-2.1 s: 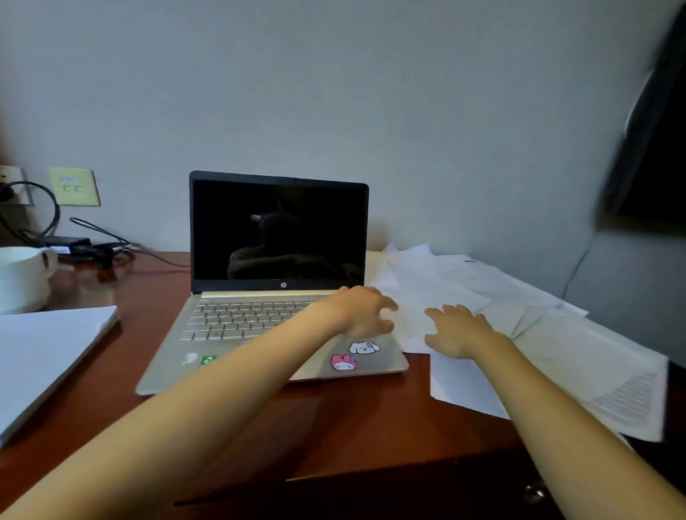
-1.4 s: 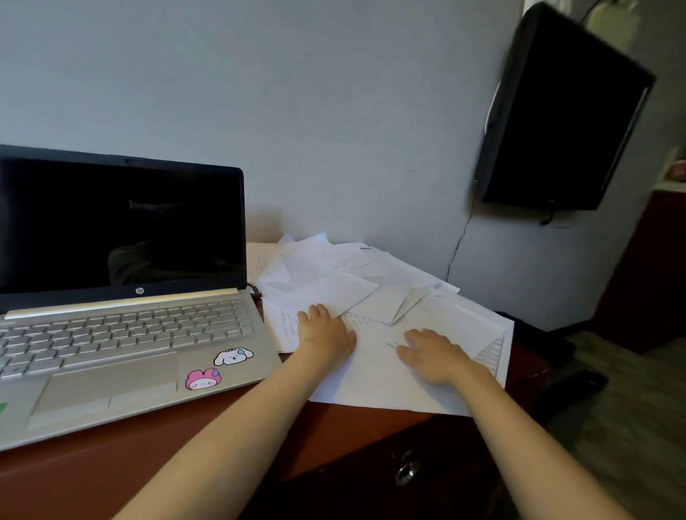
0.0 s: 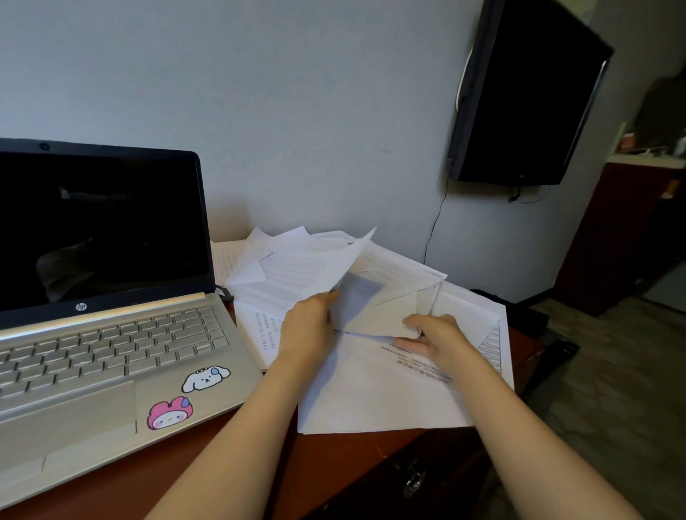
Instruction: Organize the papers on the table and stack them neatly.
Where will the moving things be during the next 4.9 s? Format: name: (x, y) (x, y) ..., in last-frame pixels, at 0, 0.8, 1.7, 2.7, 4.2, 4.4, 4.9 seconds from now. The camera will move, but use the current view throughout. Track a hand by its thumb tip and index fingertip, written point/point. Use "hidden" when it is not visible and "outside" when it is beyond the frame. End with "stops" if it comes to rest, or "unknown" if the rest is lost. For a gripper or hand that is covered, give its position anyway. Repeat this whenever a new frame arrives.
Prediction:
bunch of papers with printed table: (343, 281) (347, 297) (348, 287) (390, 324) (431, 267) (402, 261) (372, 245)
left hand: (331, 319)/(334, 306) (330, 320)/(341, 319) (328, 318)/(344, 306) (317, 328)/(352, 335) (392, 296)/(382, 296) (363, 306)/(359, 292) (295, 273)/(289, 258)
right hand: (401, 326)/(401, 322) (441, 309)/(456, 293) (424, 301)/(416, 295) (469, 340)/(465, 342) (421, 318)/(424, 305) (390, 325)/(392, 302) (461, 297)/(462, 289)

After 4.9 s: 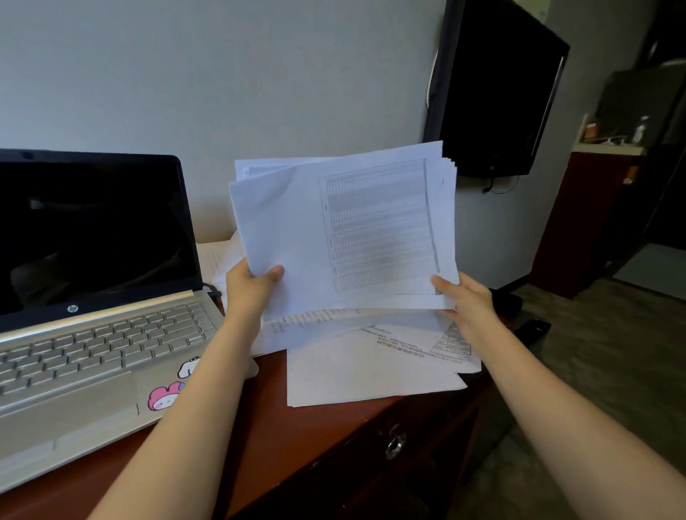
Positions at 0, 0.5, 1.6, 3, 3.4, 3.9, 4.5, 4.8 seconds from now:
bunch of papers with printed table: (345, 234) (362, 275) (361, 256) (336, 217) (202, 190) outside hidden hidden
left hand: (278, 265)/(271, 252) (282, 233)/(270, 246) (282, 237)/(278, 227) (245, 228)/(237, 221) (115, 213)/(103, 203) outside outside unknown
right hand: (431, 280)/(433, 272) (445, 256)/(447, 256) (433, 246)/(433, 241) (399, 240)/(402, 236) (312, 221)/(318, 214) (198, 218)/(208, 213) (13, 257)/(42, 237) outside

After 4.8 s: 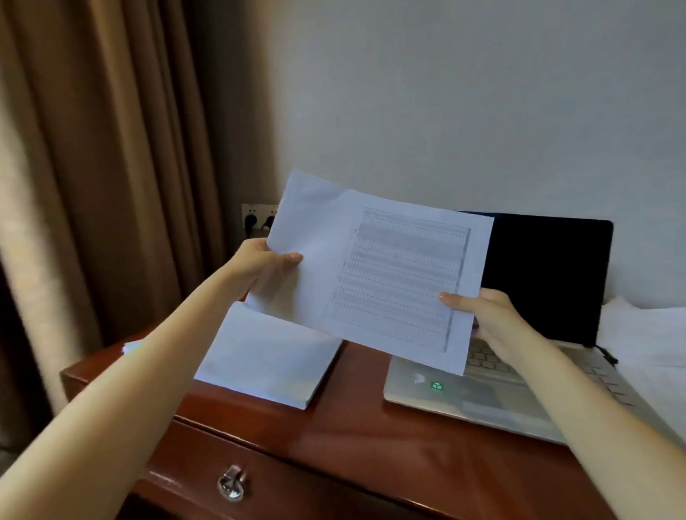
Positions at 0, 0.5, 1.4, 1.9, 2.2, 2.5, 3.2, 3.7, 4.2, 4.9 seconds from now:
bunch of papers with printed table: (370, 273) (241, 322) (222, 345) (237, 347) (237, 347) (237, 347) (237, 347) hidden hidden hidden
bunch of papers with printed text: (659, 391) (659, 391) (659, 391) (659, 391) (659, 391) (659, 391) (659, 391) (659, 391) (659, 391) outside
left hand: (303, 255)/(295, 251) (197, 300)/(194, 300) (170, 335)/(173, 324) (237, 290)/(246, 276) (324, 277)/(330, 261) (411, 294)/(419, 266) (614, 365)/(614, 330) outside outside outside
right hand: (436, 297)/(442, 289) (333, 341)/(336, 341) (322, 342)/(330, 335) (351, 329)/(356, 319) (398, 319)/(405, 300) (467, 320)/(478, 293) outside outside outside outside

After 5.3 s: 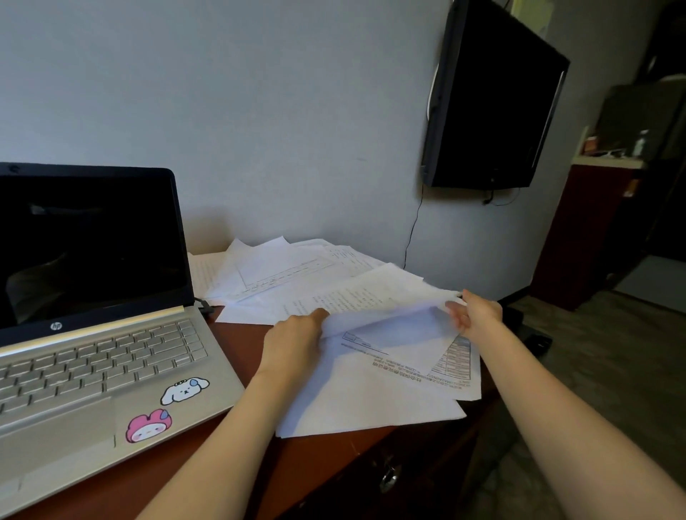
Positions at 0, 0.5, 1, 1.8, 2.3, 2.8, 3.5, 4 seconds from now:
bunch of papers with printed text: (364, 303) (357, 309) (356, 319) (348, 319) (365, 317) (361, 294) (409, 337) (407, 328)
blank white sheet with torn edge: (359, 399) (359, 399) (359, 399) (359, 399) (359, 399) (359, 399) (313, 375) (336, 395)
left hand: (320, 324)/(322, 308) (353, 340)/(347, 289) (332, 322)/(336, 319) (389, 368)/(383, 331) (339, 314)/(339, 319) (309, 294)/(309, 321) (378, 355)/(400, 343) (364, 332)/(364, 322)
right hand: (460, 299)/(458, 306) (447, 318)/(456, 316) (417, 341)/(415, 341) (400, 333)/(391, 339) (458, 353)/(464, 347) (452, 356)/(451, 342) (458, 336)/(449, 346) (438, 295)/(444, 326)

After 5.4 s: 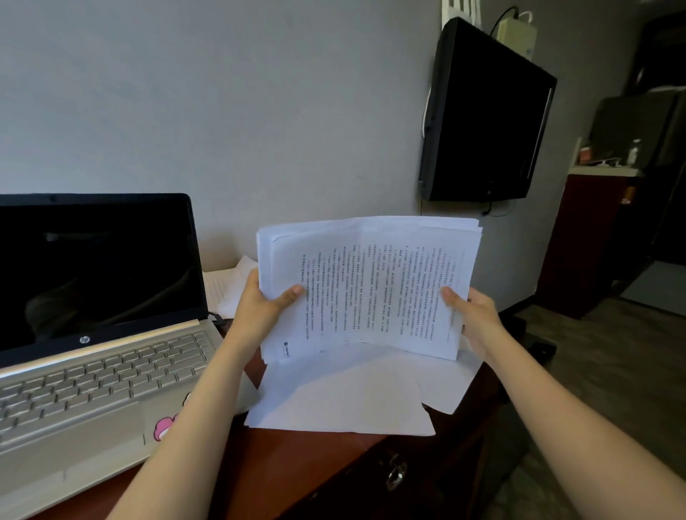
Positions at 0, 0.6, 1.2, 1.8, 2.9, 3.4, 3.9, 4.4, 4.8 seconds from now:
bunch of papers with printed text: (367, 289) (366, 288) (364, 292) (361, 331) (356, 291) (252, 266) outside hidden hidden
left hand: (308, 281)/(285, 266) (292, 277)/(278, 264) (278, 299)/(281, 298) (284, 312)/(282, 282) (280, 303)/(281, 296) (159, 274)/(163, 267) outside unknown
right hand: (441, 288)/(438, 280) (438, 280)/(437, 275) (447, 299)/(439, 303) (439, 313)/(438, 297) (433, 317)/(429, 308) (351, 281)/(346, 276) (204, 298)/(200, 297) outside outside

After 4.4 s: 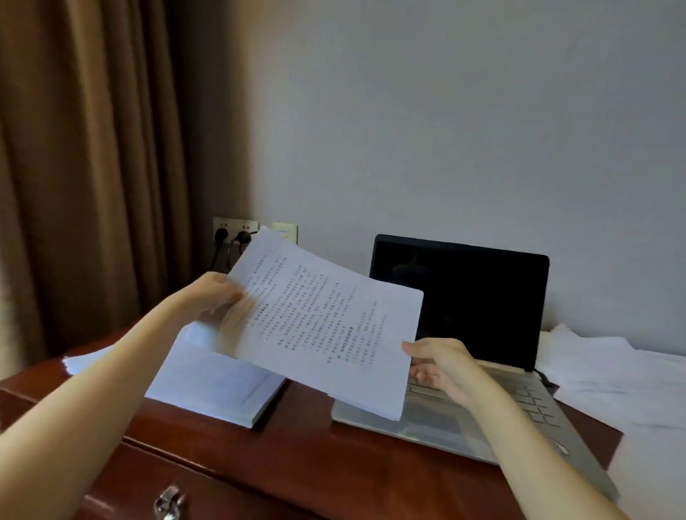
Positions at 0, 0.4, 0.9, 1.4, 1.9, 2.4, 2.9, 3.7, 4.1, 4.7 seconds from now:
bunch of papers with printed text: (316, 322) (209, 335) (181, 353) (191, 358) (199, 358) (199, 358) (199, 358) hidden hidden hidden
blank white sheet with torn edge: (654, 472) (654, 472) (654, 472) (654, 472) (654, 472) (654, 472) (654, 472) (654, 472) outside outside
left hand: (245, 294)/(246, 296) (144, 300)/(144, 304) (128, 323)/(124, 314) (131, 345)/(137, 327) (247, 301)/(256, 285) (378, 307)/(391, 287) (501, 344)/(515, 321) outside outside outside
right hand: (397, 348)/(396, 351) (300, 359)/(303, 359) (272, 372)/(276, 375) (282, 372)/(277, 383) (339, 338)/(329, 342) (444, 345)/(442, 330) (566, 385)/(562, 365) outside outside outside

